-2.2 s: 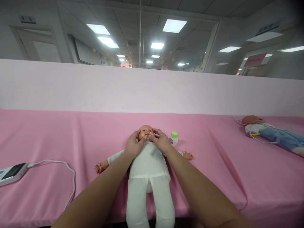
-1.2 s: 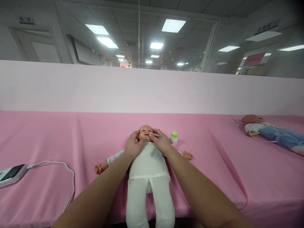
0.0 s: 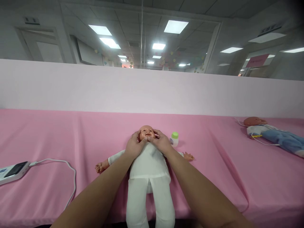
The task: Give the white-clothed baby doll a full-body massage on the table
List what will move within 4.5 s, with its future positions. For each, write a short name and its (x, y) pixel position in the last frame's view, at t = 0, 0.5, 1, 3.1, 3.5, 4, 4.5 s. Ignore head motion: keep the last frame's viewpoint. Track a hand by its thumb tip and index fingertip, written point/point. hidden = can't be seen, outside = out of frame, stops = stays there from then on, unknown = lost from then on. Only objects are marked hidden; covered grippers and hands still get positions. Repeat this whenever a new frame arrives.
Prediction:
left hand: (145, 138)/(141, 131) (141, 137)/(140, 131) (166, 132)/(166, 129) unknown
right hand: (148, 138)/(151, 130) (151, 139)/(152, 131) (170, 135)/(169, 127) (172, 138)/(176, 135) (174, 142)/(174, 133) (172, 141)/(176, 137) (171, 140)/(175, 137)

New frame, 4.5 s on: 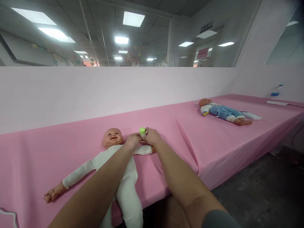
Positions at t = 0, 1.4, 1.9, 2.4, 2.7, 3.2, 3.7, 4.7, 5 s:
right hand: (140, 138)/(144, 134) (143, 136)/(143, 127) (145, 136)/(137, 130) (137, 135)/(132, 127) (100, 175)/(93, 154) (93, 192)/(89, 159) (81, 195)/(85, 158) (74, 192)/(84, 156) (109, 188)/(109, 163)

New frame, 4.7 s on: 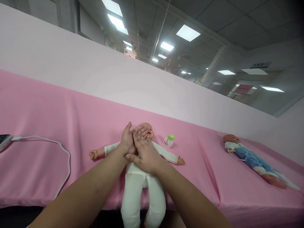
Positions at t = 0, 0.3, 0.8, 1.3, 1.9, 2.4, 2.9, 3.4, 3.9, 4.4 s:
left hand: (131, 122)/(145, 125) (131, 121)/(142, 124) (146, 167)/(149, 151) (142, 170)/(143, 151) (146, 177)/(154, 160) (142, 150)/(143, 142) (141, 151)/(143, 142) (138, 154)/(141, 141) (147, 172)/(154, 157) (137, 149)/(138, 138)
right hand: (125, 159)/(133, 134) (146, 170)/(146, 149) (156, 192)/(145, 177) (147, 166)/(144, 147) (157, 152)/(153, 143) (158, 154)/(154, 142) (149, 182)/(144, 152) (156, 158)/(152, 144) (158, 160)/(154, 145) (159, 154)/(154, 144)

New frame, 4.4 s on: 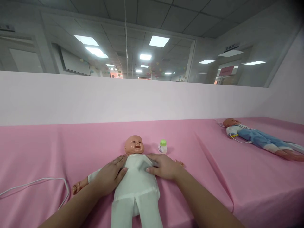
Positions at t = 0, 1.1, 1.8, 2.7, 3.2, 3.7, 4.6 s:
left hand: (127, 170)/(128, 157) (128, 169)/(129, 156) (138, 192)/(144, 171) (130, 168)/(132, 158) (128, 167)/(131, 158) outside/(154, 193) (127, 165)/(129, 158)
right hand: (147, 171)/(142, 159) (148, 175)/(144, 160) (149, 173)/(145, 163) (133, 220)/(129, 177) (144, 169)/(142, 159) (147, 168)/(145, 162) (150, 168)/(146, 161)

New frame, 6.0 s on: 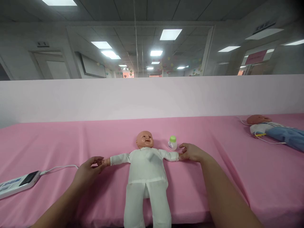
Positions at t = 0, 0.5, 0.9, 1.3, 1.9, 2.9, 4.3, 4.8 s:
baby doll in white clothes: (147, 174) (145, 172) (145, 162) (145, 158) stops
left hand: (106, 163)/(103, 161) (122, 167)/(121, 167) (130, 156)/(129, 155) (117, 148)/(115, 150) (119, 149)/(117, 150) (119, 150)/(118, 150) (117, 152)/(117, 150) (118, 152)/(119, 153)
right hand: (180, 158)/(179, 148) (167, 166)/(165, 162) (161, 159)/(162, 156) (168, 141)/(171, 138) (165, 146)/(164, 147) (171, 142)/(173, 143) (170, 145)/(169, 147) unknown

